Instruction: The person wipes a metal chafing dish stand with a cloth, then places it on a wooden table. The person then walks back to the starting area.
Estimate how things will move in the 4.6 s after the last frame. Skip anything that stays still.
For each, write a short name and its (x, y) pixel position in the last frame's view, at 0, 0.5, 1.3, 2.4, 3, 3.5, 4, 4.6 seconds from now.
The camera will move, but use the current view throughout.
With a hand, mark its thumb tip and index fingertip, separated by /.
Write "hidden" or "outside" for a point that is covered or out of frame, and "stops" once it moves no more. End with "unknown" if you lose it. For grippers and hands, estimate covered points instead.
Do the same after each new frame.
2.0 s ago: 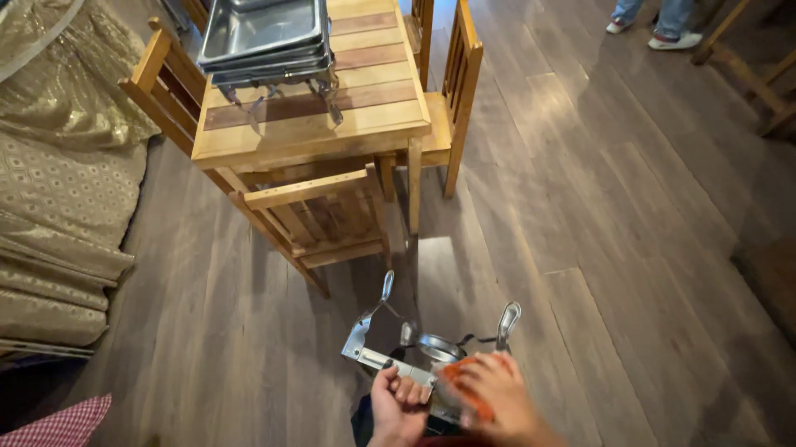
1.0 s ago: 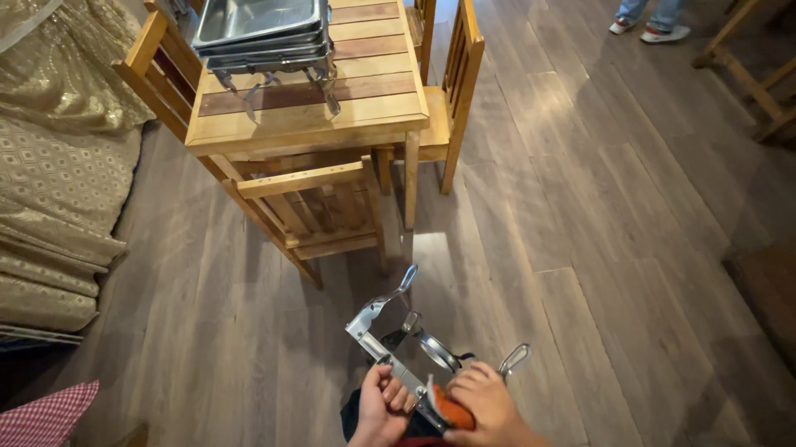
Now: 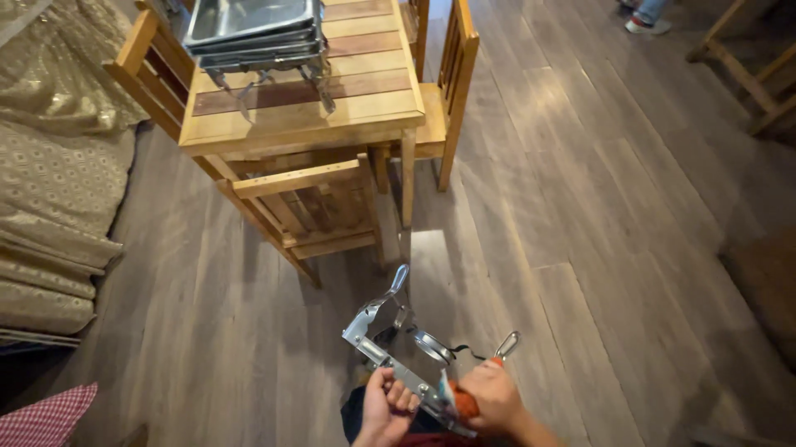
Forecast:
orange, white and blue cloth: (460, 397) (479, 358) (500, 353) (479, 355) (463, 356) (420, 378) (426, 388) (420, 389)
left hand: (390, 367)/(384, 388) (389, 361)/(384, 381) (377, 364)/(372, 383) (374, 374)/(369, 392) (388, 369)/(385, 385) (407, 380)/(412, 373) (416, 404)/(420, 382) (414, 400)/(410, 393)
right hand: (452, 410)/(459, 389) (476, 365)/(485, 356) (508, 351)/(491, 347) (475, 369)/(488, 348) (476, 342)/(478, 359) (412, 409)/(410, 370) (421, 406)/(409, 388) (413, 420)/(406, 395)

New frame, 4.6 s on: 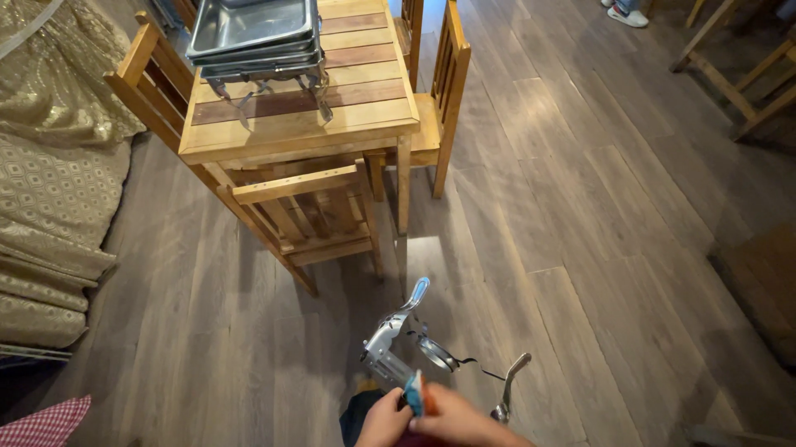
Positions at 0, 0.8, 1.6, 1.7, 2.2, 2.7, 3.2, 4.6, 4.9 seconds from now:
metal chafing dish stand: (433, 365) (445, 366) (460, 360) (459, 360) (450, 360) (444, 365) (433, 364) (421, 361) (428, 363)
orange, white and blue cloth: (419, 395) (431, 393) (452, 370) (451, 370) (446, 379) (434, 390) (419, 381) (427, 380) (420, 383)
left hand: (413, 407)/(409, 400) (424, 405)/(423, 410) (440, 384)/(434, 378) (438, 380)/(437, 375) (436, 388)/(443, 380) (418, 379)/(426, 386) (415, 388)/(429, 402) (425, 401)/(422, 412) (422, 407)/(420, 416)
right hand: (413, 426)/(405, 401) (425, 419)/(416, 401) (443, 386)/(441, 374) (443, 387)/(441, 371) (441, 393)/(447, 380) (426, 408)/(428, 386) (413, 379)/(422, 403) (434, 399)/(425, 391) (414, 412)/(416, 404)

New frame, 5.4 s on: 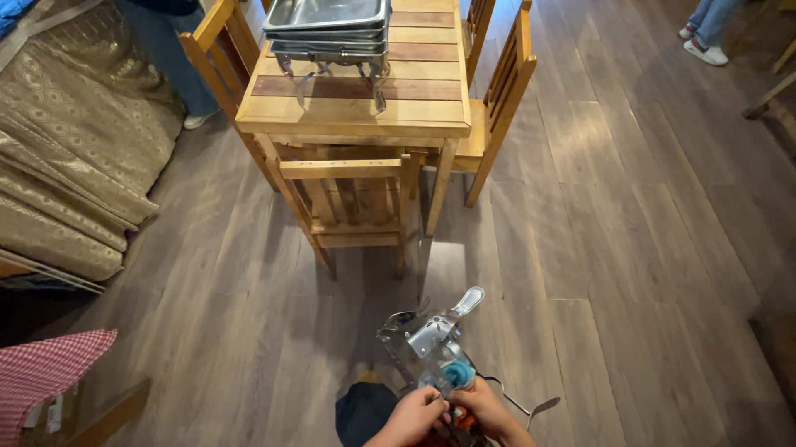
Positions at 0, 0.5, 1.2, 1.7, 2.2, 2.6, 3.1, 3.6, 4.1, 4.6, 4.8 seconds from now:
metal chafing dish stand: (448, 355) (440, 357) (444, 354) (427, 359) (429, 366) (435, 372) (425, 386) (410, 372) (411, 372) (400, 377) (404, 380)
orange, white and blue cloth: (459, 379) (443, 381) (455, 385) (472, 362) (458, 389) (481, 394) (535, 358) (450, 401) (451, 390) (488, 372) (472, 378)
left hand: (446, 403)/(445, 407) (439, 405)/(435, 409) (392, 342)/(397, 356) (422, 370)/(415, 388) (410, 387)/(412, 407) (393, 365)/(382, 370) (421, 397)/(411, 410) (427, 396)/(418, 406) (434, 394)/(420, 403) (415, 394)/(404, 406) (413, 402)/(403, 412)
right hand: (450, 395)/(445, 391) (443, 412)/(436, 402) (452, 404)/(453, 397) (482, 373)/(482, 371) (439, 399)/(437, 388) (465, 396)/(463, 388) (533, 364)/(527, 379) (436, 436)/(452, 407) (440, 402)/(465, 400) (486, 381)/(491, 387) (477, 391)/(467, 394)

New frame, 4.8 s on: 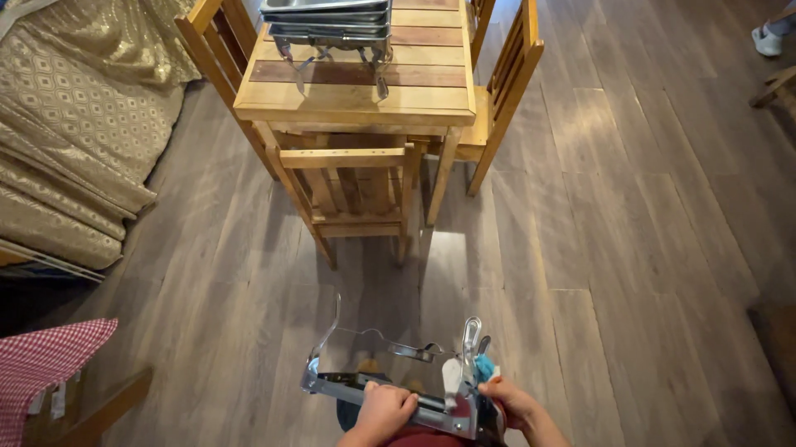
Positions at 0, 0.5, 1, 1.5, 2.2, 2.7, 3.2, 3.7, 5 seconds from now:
metal chafing dish stand: (408, 375) (413, 383) (421, 381) (422, 378) (420, 381) (416, 379) (408, 367) (364, 347) (325, 294)
orange, white and blue cloth: (475, 372) (462, 379) (467, 375) (461, 373) (447, 345) (452, 305) (418, 325) (401, 327) (335, 303)
left hand: (417, 397)/(406, 407) (413, 403)/(404, 413) (450, 399)/(434, 398) (449, 401)/(432, 394) (436, 364)/(464, 380) (436, 374)/(454, 388) (429, 383)/(433, 382) (389, 348)/(389, 341) (327, 323)/(329, 308)
right hand: (480, 386)/(470, 388) (463, 400)/(450, 398) (455, 377)/(443, 385) (448, 385)/(441, 384) (448, 377)/(443, 354) (446, 314)/(448, 307) (412, 332)/(412, 336) (395, 319)/(380, 339) (334, 309)/(329, 323)

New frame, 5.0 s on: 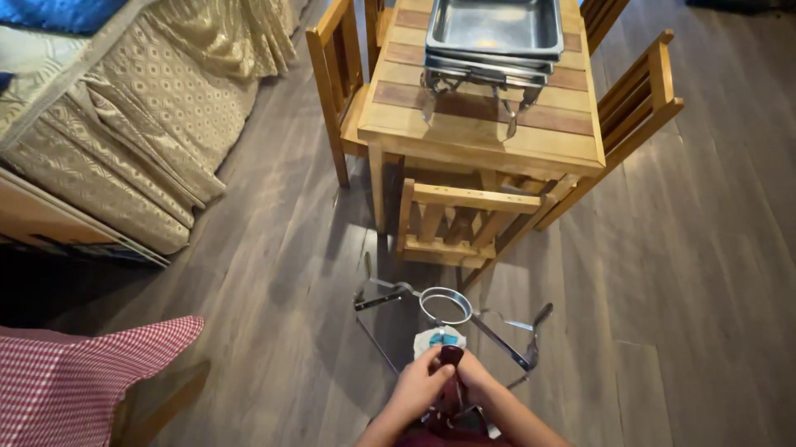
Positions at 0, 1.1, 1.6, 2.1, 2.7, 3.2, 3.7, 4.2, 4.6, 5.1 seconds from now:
metal chafing dish stand: (445, 338) (430, 344) (425, 347) (438, 351) (443, 347) (451, 344) (458, 350) (456, 302) (406, 315) (397, 314)
orange, white and blue cloth: (440, 343) (440, 342) (441, 341) (444, 340) (480, 315) (513, 303) (495, 330) (490, 303) (446, 336) (432, 341)
left hand: (449, 371)/(446, 353) (478, 397)/(470, 359) (478, 404)/(471, 360) (470, 394)/(467, 361) (474, 386)/(465, 355) (471, 391)/(465, 367) (477, 397)/(470, 368) (428, 395)/(440, 379) (430, 358)/(424, 314) (433, 351)/(429, 337)
right hand: (440, 350)/(432, 363) (445, 342)/(436, 322) (441, 324)/(436, 320) (441, 342)/(446, 333) (482, 327)/(482, 302) (514, 315)/(522, 289) (495, 343)/(502, 333) (496, 320)/(511, 311) (459, 348)/(471, 331) (452, 351)/(454, 328)

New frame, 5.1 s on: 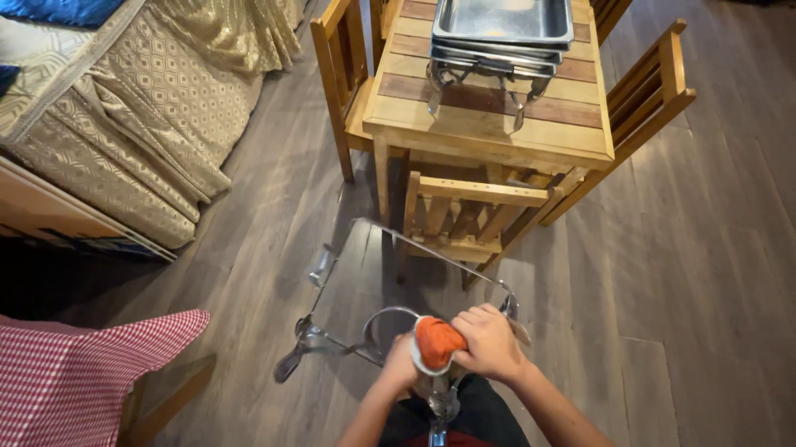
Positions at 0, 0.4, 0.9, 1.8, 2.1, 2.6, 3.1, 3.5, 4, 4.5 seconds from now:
metal chafing dish stand: (400, 317) (385, 323) (396, 312) (403, 305) (436, 299) (513, 314) (506, 284) (478, 302) (456, 295) (470, 297)
orange, white and blue cloth: (435, 344) (426, 344) (421, 347) (497, 356) (498, 309) (505, 351) (526, 339) (498, 344) (487, 329) (478, 346)
left hand: (436, 354)/(433, 339) (415, 325)/(418, 329) (436, 343)/(436, 335) (460, 344)/(458, 351) (497, 366)/(491, 359) (483, 396)/(486, 384) (427, 309)/(397, 275) (413, 291)/(406, 307) (401, 293)/(397, 306) (412, 296)/(406, 299)
right hand: (456, 354)/(458, 331) (448, 352)/(441, 330) (447, 365)/(444, 339) (527, 367)/(506, 345) (514, 354)/(513, 348) (515, 364)/(491, 335) (528, 355)/(504, 314) (497, 365)/(474, 332) (490, 358)/(475, 318) (485, 354)/(484, 326)

